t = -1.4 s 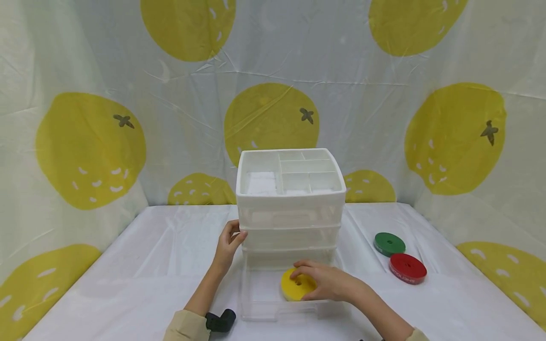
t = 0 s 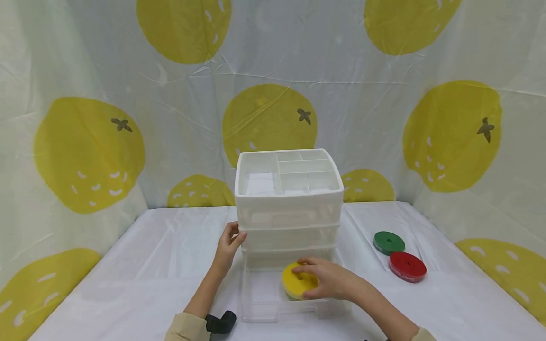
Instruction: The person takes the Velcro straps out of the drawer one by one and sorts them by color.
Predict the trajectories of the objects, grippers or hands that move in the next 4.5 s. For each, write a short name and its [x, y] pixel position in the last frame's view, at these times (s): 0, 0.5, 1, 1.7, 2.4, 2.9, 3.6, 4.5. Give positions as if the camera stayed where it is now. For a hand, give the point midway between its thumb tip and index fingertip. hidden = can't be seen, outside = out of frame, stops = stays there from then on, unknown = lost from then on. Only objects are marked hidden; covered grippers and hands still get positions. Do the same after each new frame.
yellow Velcro strap roll: [300, 280] [304, 273] [314, 269] [333, 270] [356, 275] [377, 279] [407, 285] [426, 294]
right hand: [302, 286] [308, 279] [317, 274] [335, 277] [359, 282] [378, 285] [410, 290] [426, 295]

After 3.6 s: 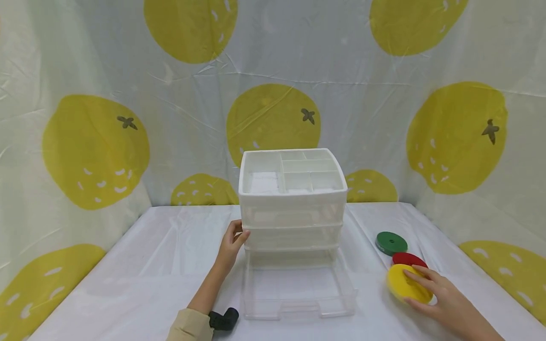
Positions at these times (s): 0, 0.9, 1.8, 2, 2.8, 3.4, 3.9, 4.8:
yellow Velcro strap roll: [409, 285] [429, 295] stops
right hand: [412, 291] [428, 296] [427, 300] [427, 301] [411, 278] [389, 270] [370, 274] [348, 296]

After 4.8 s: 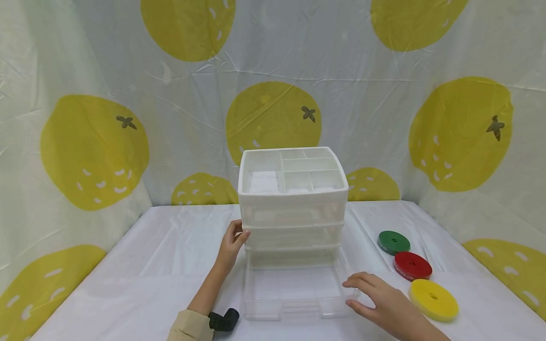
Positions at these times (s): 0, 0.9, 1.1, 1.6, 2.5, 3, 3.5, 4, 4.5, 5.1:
clear plastic drawer: [298, 288] [298, 287] [298, 287] [298, 284] [292, 269] [292, 263] [291, 261] [291, 258] stops
right hand: [349, 297] [353, 299] [352, 296] [352, 291] [343, 273] [340, 263] [333, 257] [329, 254] stops

